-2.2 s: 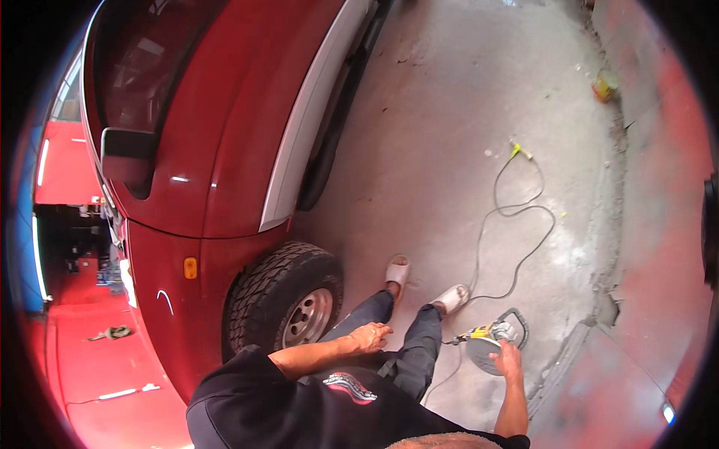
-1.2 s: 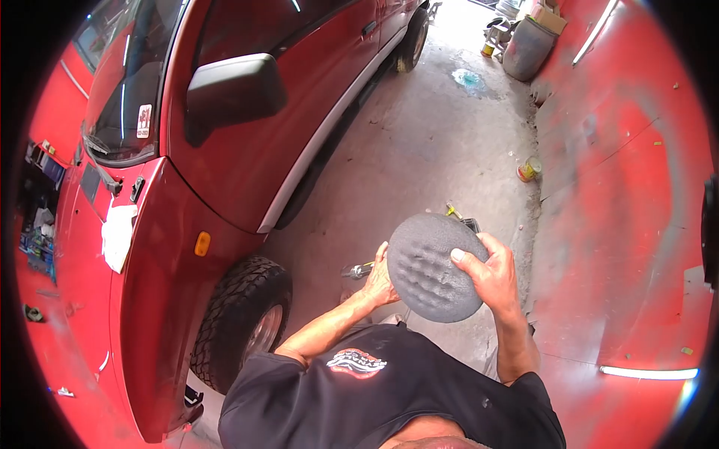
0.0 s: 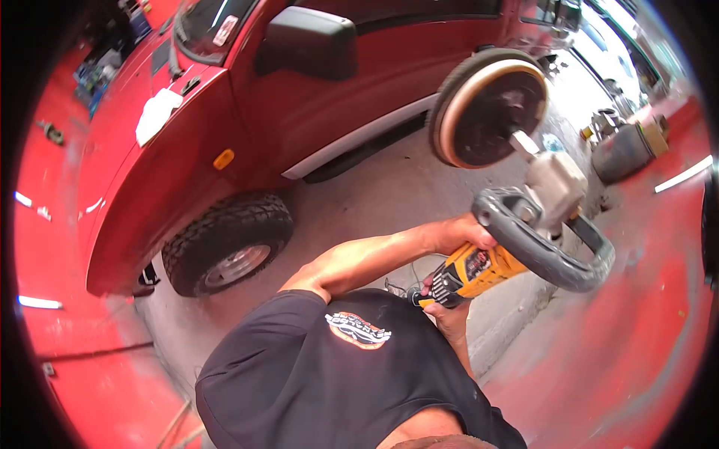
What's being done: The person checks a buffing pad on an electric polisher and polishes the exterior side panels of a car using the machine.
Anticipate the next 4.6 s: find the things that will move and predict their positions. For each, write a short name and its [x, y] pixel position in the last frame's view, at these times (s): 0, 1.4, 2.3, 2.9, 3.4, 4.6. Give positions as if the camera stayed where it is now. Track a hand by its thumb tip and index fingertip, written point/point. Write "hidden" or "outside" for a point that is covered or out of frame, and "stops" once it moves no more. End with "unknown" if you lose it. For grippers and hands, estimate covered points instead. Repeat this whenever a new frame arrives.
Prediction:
yellow electric polisher with foam pad: [537, 208] [431, 161] [406, 173] [433, 139] [451, 132] [468, 101]
left hand: [489, 244]/[511, 231] [432, 156]/[439, 140] [418, 165]/[425, 153] [447, 144]/[463, 128] [460, 135]/[476, 122] [483, 100]/[487, 86]
right hand: [422, 307]/[440, 275] [396, 253]/[420, 229] [386, 250]/[399, 226] [395, 235]/[414, 208] [405, 220]/[425, 200] [434, 189]/[459, 164]

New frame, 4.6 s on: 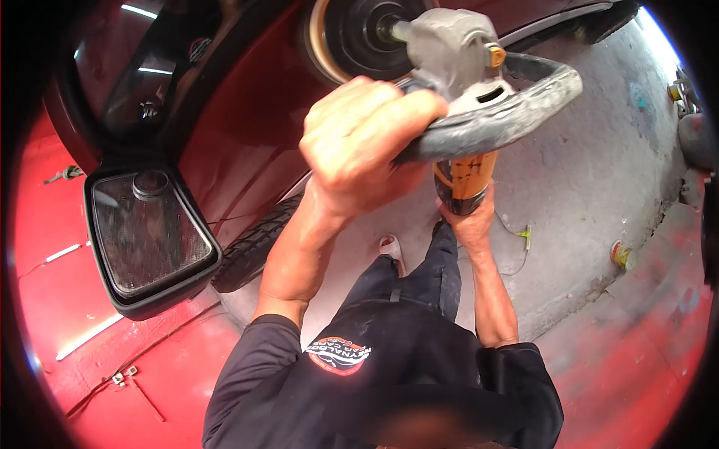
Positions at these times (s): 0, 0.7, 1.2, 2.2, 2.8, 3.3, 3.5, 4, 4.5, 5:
yellow electric polisher with foam pad: [458, 95] [464, 99] [592, 43] [426, 139] [578, 49] [555, 49] [563, 38] [628, 23] hidden hidden
left hand: [439, 124]/[432, 105] [464, 122]/[463, 102] [610, 13]/[621, 6] [422, 161]/[434, 147] [598, 49]/[616, 40] [601, 49]/[612, 36] [611, 39]/[620, 26] unknown
right hand: [436, 202]/[472, 169] [435, 210]/[469, 173] [529, 120]/[553, 105] [404, 235]/[435, 201] [527, 137]/[542, 119] [535, 145]/[547, 116] [546, 136]/[560, 105] [587, 77]/[597, 70] [616, 45]/[622, 41] unknown

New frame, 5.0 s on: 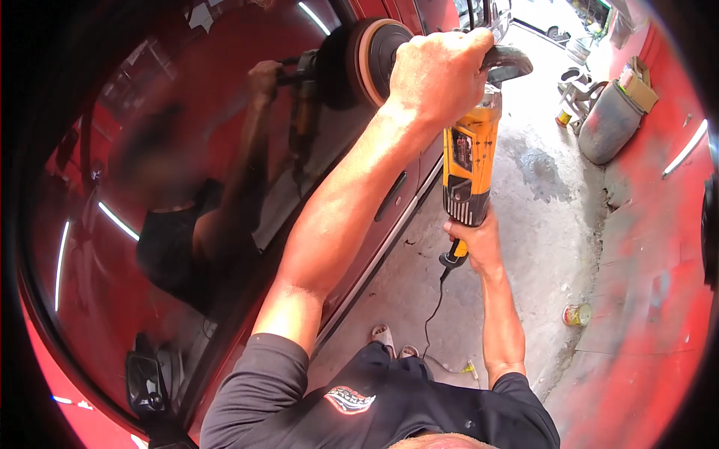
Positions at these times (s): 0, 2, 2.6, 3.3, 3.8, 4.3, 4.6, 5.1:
yellow electric polisher with foam pad: [474, 126] [506, 30] [513, 87] [511, 23] [521, 79] outside [506, 39] [497, 138]
left hand: [483, 65]/[481, 52] outside [519, 55]/[522, 41] outside [518, 42]/[521, 27] unknown
right hand: [446, 226]/[461, 203] [497, 118]/[501, 95] [509, 182]/[513, 155] [512, 118]/[514, 95] [522, 172]/[522, 146] [509, 45]/[507, 24] unknown

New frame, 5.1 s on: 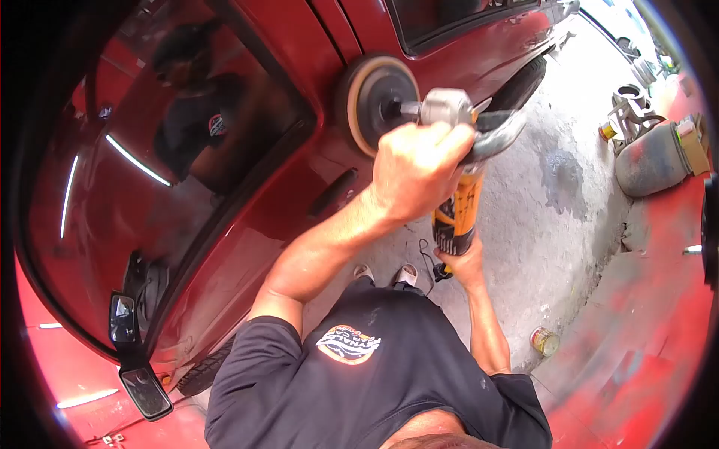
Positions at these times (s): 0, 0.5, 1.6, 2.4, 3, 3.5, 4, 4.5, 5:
yellow electric polisher with foam pad: [463, 157] [458, 123] hidden [383, 231] [403, 216] [416, 207] [422, 201] [420, 202] [408, 210]
left hand: [451, 160]/[463, 143] [452, 137]/[457, 119] unknown

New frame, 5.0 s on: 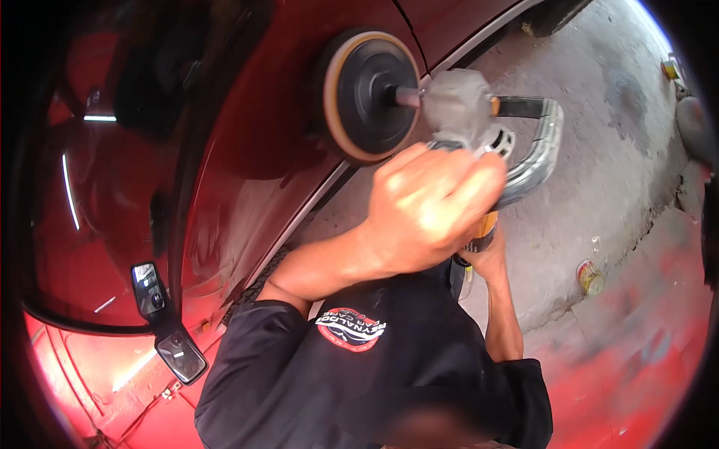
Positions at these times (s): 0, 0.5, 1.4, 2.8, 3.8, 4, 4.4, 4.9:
yellow electric polisher with foam pad: [461, 121] [359, 207] [379, 185] [343, 251] [410, 181] [415, 175] [431, 158] [412, 181]
left hand: [466, 200]/[491, 169] [358, 299]/[363, 289] [393, 273]/[406, 283] [322, 314]/[326, 316] [387, 228]/[385, 223] [386, 223]/[382, 217] [395, 207]/[393, 200] [393, 236]/[383, 226]
right hand: [451, 246]/[475, 208] [376, 286]/[392, 249] [328, 289]/[343, 255] [344, 300]/[362, 273] [419, 253]/[444, 229] [426, 250]/[452, 225] [444, 237]/[468, 212] [438, 250]/[461, 221]

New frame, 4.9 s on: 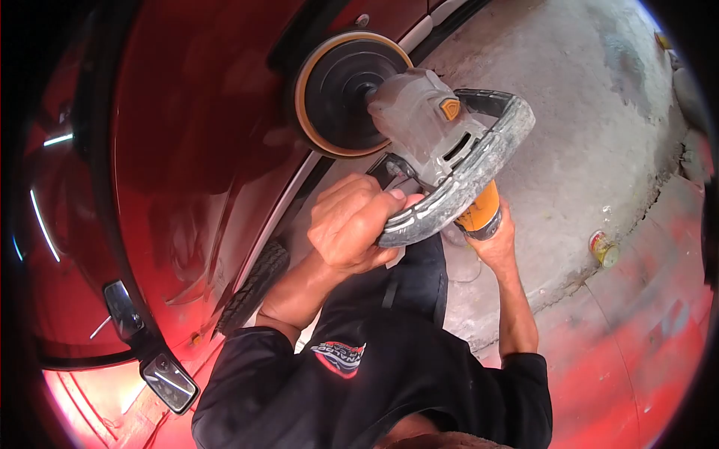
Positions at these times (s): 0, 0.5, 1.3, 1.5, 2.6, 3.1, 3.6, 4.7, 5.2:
yellow electric polisher with foam pad: [427, 132] [483, 79] [493, 68] [500, 62] outside outside hidden hidden hidden
left hand: [415, 210]/[400, 192] [465, 137]/[468, 111] [502, 112]/[500, 87] [505, 110]/[517, 81] unknown
right hand: [462, 227]/[488, 189] [493, 193]/[520, 158] [500, 181]/[525, 147] [497, 181]/[523, 147] [499, 165]/[533, 114] [506, 169]/[544, 114] [549, 143]/[588, 81] [626, 104]/[650, 48] unknown

